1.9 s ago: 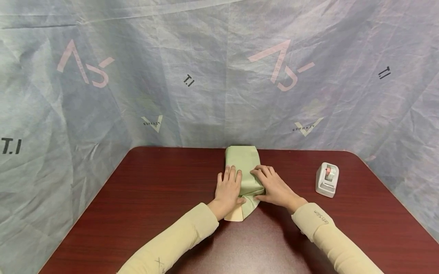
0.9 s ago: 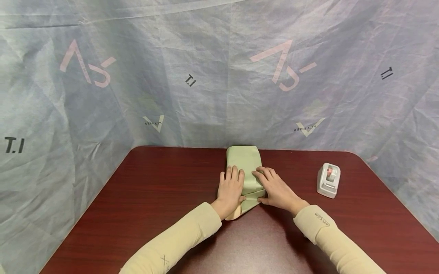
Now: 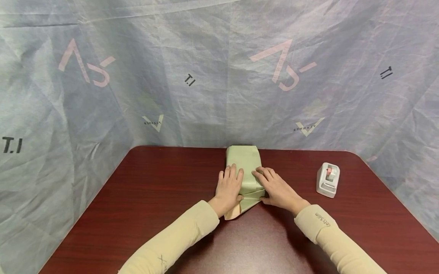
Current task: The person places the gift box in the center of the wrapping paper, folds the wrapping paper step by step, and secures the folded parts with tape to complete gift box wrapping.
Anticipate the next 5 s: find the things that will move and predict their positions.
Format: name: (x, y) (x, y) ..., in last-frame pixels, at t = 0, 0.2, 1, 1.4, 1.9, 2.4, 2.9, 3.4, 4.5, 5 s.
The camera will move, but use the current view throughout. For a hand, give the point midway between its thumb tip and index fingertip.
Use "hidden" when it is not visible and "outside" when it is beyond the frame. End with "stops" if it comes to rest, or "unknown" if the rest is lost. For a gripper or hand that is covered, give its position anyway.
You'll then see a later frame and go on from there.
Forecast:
left hand: (244, 184) (244, 183) (244, 183) (243, 182) (234, 177) (229, 185) (232, 185) (235, 183) (238, 181) (238, 185)

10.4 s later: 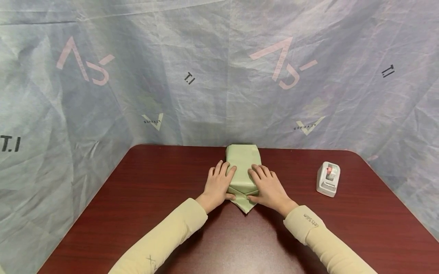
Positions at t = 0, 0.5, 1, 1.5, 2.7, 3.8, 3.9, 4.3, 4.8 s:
right hand: (248, 184) (248, 184) (248, 184) (248, 184) (252, 184) (249, 219) stops

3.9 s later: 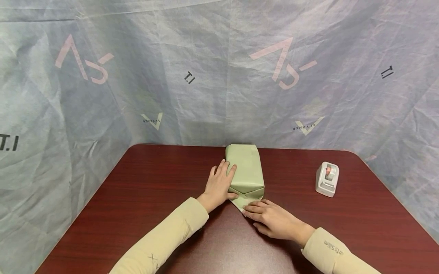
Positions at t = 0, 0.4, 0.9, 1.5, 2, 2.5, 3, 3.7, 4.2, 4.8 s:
right hand: (249, 219) (249, 221) (249, 221) (251, 204) (246, 200) (246, 198) (248, 192) (250, 187) (255, 188) (254, 186)

